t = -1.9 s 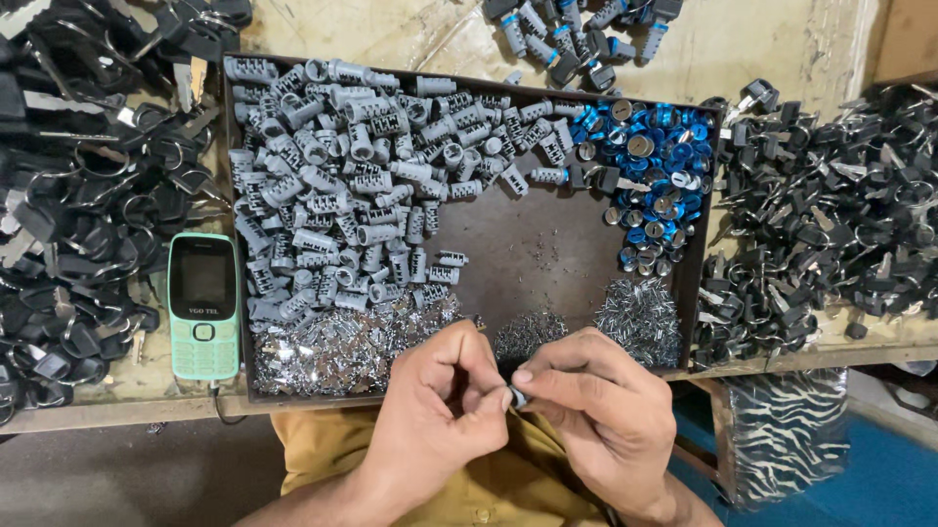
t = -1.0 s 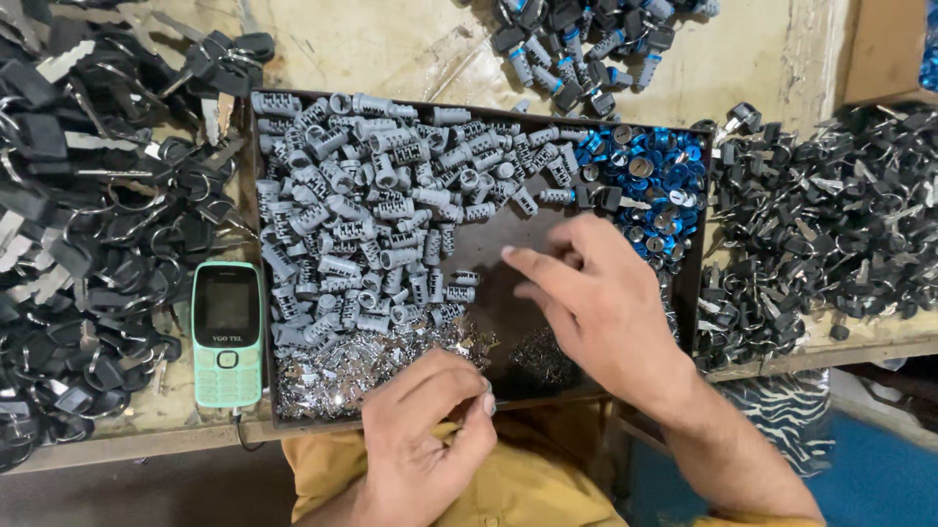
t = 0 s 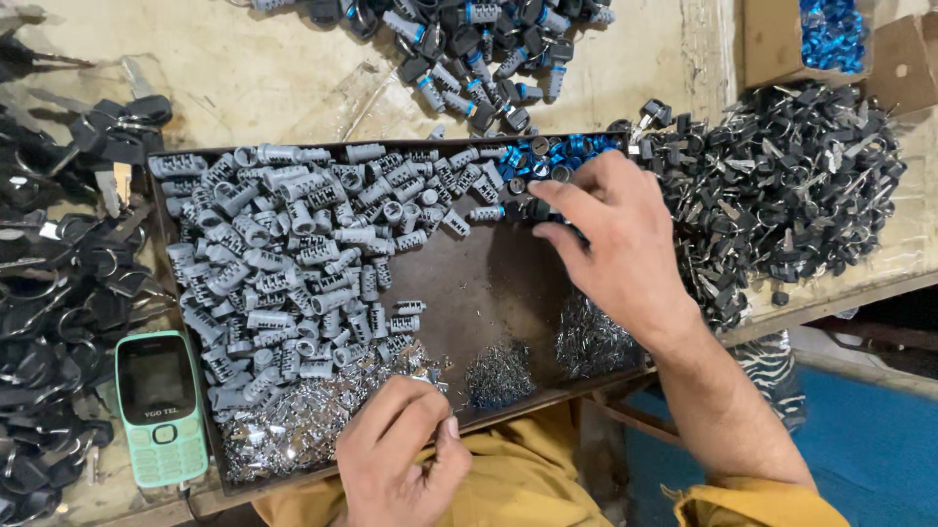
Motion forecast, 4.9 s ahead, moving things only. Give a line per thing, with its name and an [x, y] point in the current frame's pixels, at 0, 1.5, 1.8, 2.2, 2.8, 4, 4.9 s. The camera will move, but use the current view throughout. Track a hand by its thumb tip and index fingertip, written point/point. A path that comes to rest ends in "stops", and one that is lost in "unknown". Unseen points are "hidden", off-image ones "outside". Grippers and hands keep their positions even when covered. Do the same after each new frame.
grey lock cylinder: hidden [476, 431] [463, 423] [448, 414] [454, 418] [439, 443] [474, 474]
blue lock cap: hidden [485, 423] [470, 413] [451, 402] [467, 414] [453, 449] [484, 471]
black keys on a ring with a lock cylinder: [523, 212] [523, 212] [523, 212] [529, 216] [501, 433] [516, 411] [515, 464]
left hand: [449, 423]/[445, 413] [487, 424]/[467, 415] [490, 431]/[492, 415] [445, 405]/[455, 392] [469, 407]/[468, 383] [440, 443]/[451, 426] [482, 481]/[474, 455]
right hand: [544, 230]/[539, 194] [504, 440]/[488, 409] [479, 444]/[478, 400] [552, 220]/[547, 199] [524, 423]/[509, 404] [496, 469]/[483, 428] [507, 468]/[477, 422]

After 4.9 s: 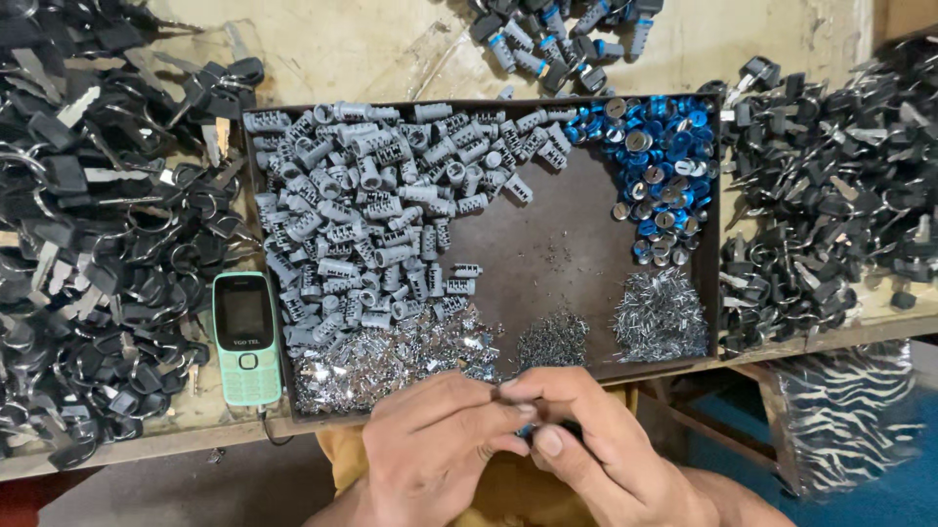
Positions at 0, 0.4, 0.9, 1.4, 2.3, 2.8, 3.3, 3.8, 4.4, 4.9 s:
black keys on a ring with a lock cylinder: [560, 432] [537, 429] [647, 189] hidden hidden hidden hidden hidden hidden hidden
left hand: [523, 438]/[516, 411] [510, 439]/[504, 419] [452, 412]/[441, 384] [255, 426]/[232, 411] [239, 437]/[231, 387] [230, 438]/[222, 391] [415, 423]/[404, 400] [463, 427]/[468, 424] [453, 421]/[444, 417] [469, 418]/[459, 417]
right hand: [550, 432]/[524, 385] [502, 441]/[489, 356] [648, 225]/[645, 159] [457, 384]/[459, 365] [437, 401]/[421, 379] [425, 393]/[409, 377] [444, 380]/[439, 371] [483, 432]/[479, 426] [548, 299]/[544, 284] [543, 292]/[540, 282]

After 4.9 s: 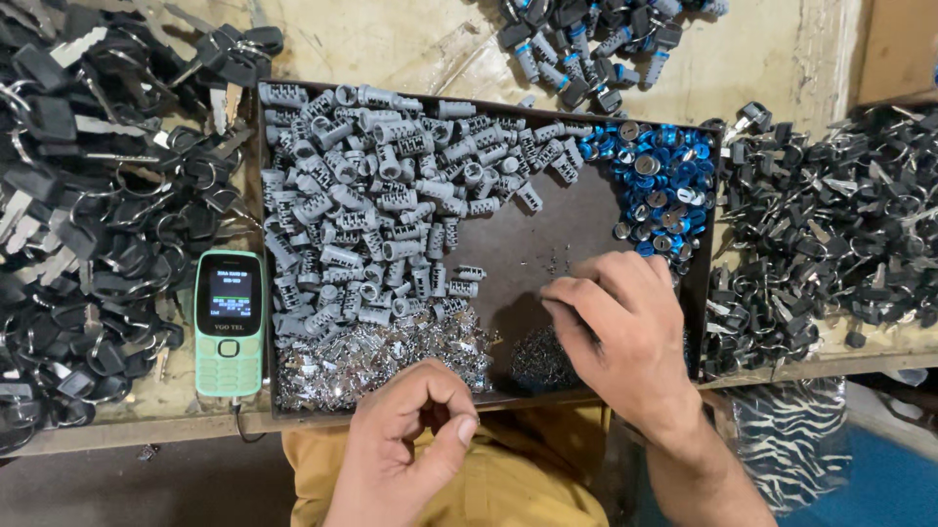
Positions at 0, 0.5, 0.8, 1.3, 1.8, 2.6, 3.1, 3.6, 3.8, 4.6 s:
left hand: [468, 425]/[457, 423] [459, 423]/[447, 422] [481, 417]/[473, 421] [477, 427]/[482, 428] [470, 418]/[462, 428] outside outside outside outside [454, 429]/[448, 434]
right hand: [552, 302]/[553, 291] [540, 305]/[533, 290] [512, 422]/[516, 406] [493, 414]/[507, 409] [492, 420]/[492, 404] [217, 474]/[208, 377] [211, 468]/[206, 372] [204, 469]/[210, 370] [212, 462]/[207, 374] [575, 320]/[596, 289]

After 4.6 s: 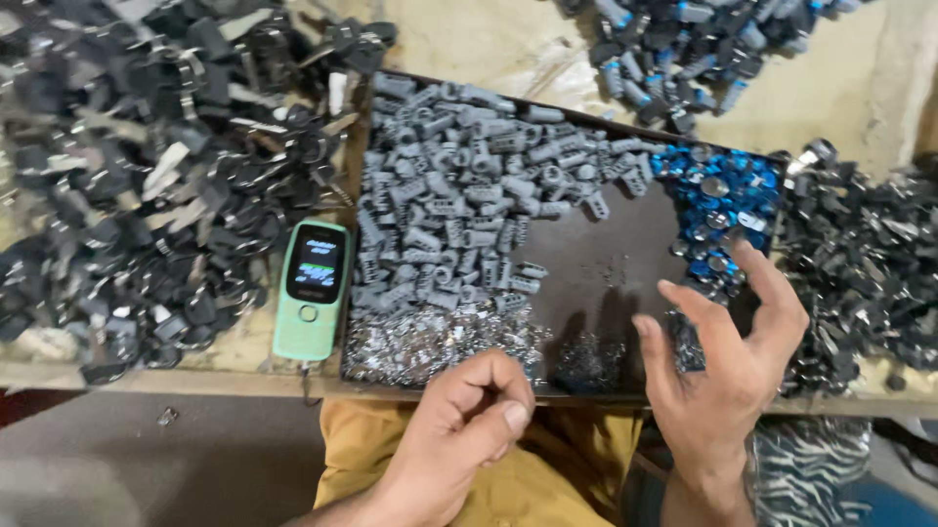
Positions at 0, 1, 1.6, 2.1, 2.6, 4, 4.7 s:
tiny metal lock shutter: hidden hidden hidden hidden [545, 394] [638, 401] [665, 399]
blue lock cap with silver face: hidden hidden [565, 383] [672, 237] [655, 235] stops
left hand: [524, 411]/[516, 415] [521, 391]/[514, 392] [553, 394]/[543, 400] [538, 385]/[533, 385] [537, 388]/[534, 386] [623, 390]/[621, 395] [654, 396]/[649, 400]
right hand: [643, 323]/[672, 295] [672, 173]/[679, 155] [596, 386]/[581, 365] [696, 258]/[707, 216] [730, 380]/[734, 348] [644, 403]/[668, 400] [672, 408]/[691, 400]

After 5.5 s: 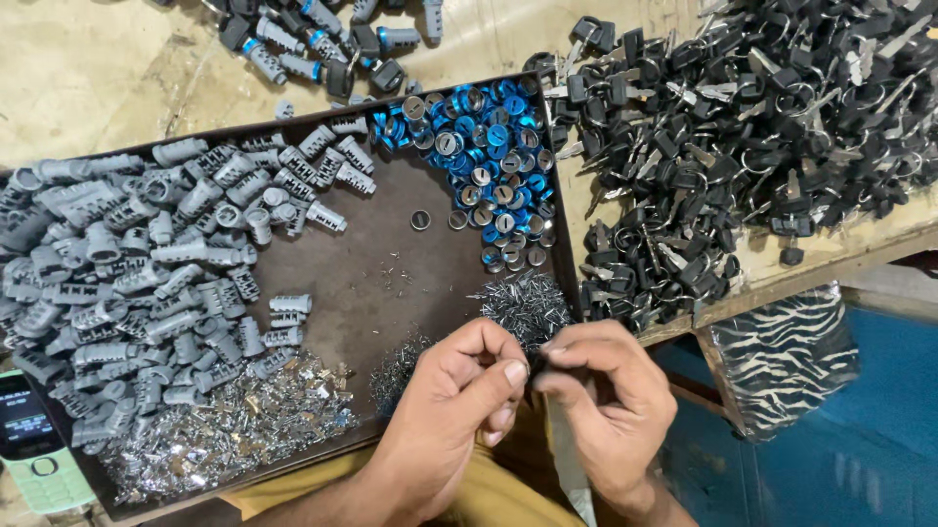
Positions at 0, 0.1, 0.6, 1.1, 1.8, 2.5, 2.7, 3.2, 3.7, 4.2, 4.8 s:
tiny metal lock shutter: [526, 369] [508, 365] hidden hidden [335, 469] hidden hidden hidden hidden hidden hidden
grey lock cylinder: [290, 305] [290, 305] [290, 305] [359, 413] [382, 452] [331, 445] [297, 450] hidden hidden hidden [340, 445]
blue lock cap: hidden hidden hidden hidden hidden hidden hidden hidden hidden [357, 386] [319, 457]
grey lock cylinder: hidden hidden hidden hidden hidden hidden hidden [328, 138] [270, 111] stops
left hand: [521, 365]/[513, 373] [499, 363]/[492, 370] [324, 455]/[319, 465] [276, 465]/[279, 471] [336, 476]/[320, 478] [278, 502]/[249, 496] [246, 487]/[230, 490] [293, 464]/[270, 458] [314, 464]/[288, 444] [307, 477]/[284, 476] [327, 464]/[290, 431]
right hand: [541, 373]/[560, 356] [558, 350]/[581, 334] [310, 360]/[279, 340] [319, 443]/[314, 427] [342, 479]/[342, 459] [285, 488]/[292, 452] [293, 340]/[247, 337] [264, 176]/[238, 147] [342, 185]/[328, 173] [377, 393]/[338, 370] [353, 492]/[325, 446]

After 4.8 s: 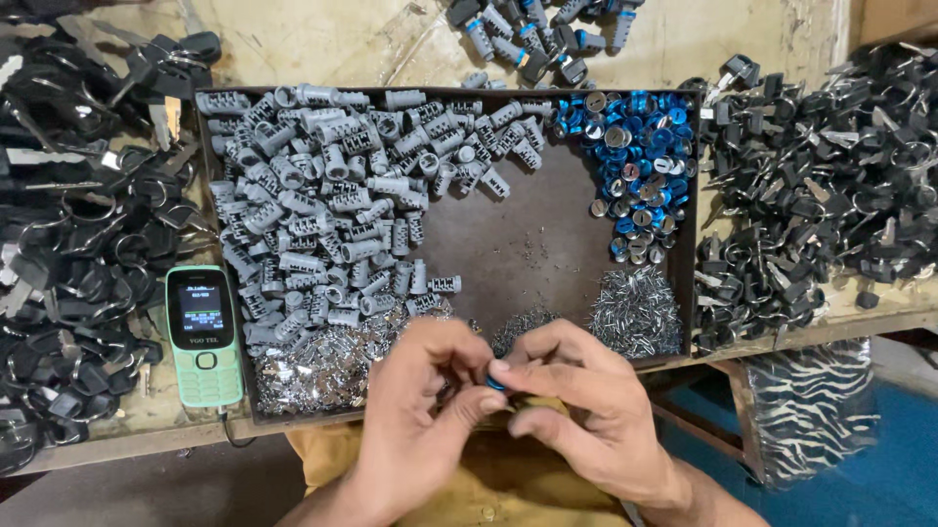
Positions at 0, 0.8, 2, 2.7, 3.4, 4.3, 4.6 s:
grey lock cylinder: [485, 386] [485, 369] [477, 365] [496, 374] [505, 390] [476, 385] [481, 397]
blue lock cap: [495, 384] [493, 368] [483, 361] [509, 373] [516, 391] [488, 393] hidden
black-headed key: hidden hidden [837, 265] [578, 366] [541, 384] hidden hidden
left hand: [503, 390]/[479, 354] [486, 374]/[487, 362] [477, 367]/[482, 349] [507, 379]/[505, 358] [502, 391]/[513, 369] [467, 382]/[492, 390] [483, 385]/[495, 402]
right hand: [516, 422]/[502, 374] [818, 239]/[827, 225] [829, 259]/[847, 242] [584, 377]/[581, 344] [535, 395]/[531, 373] [542, 406]/[516, 359] [501, 417]/[493, 379]

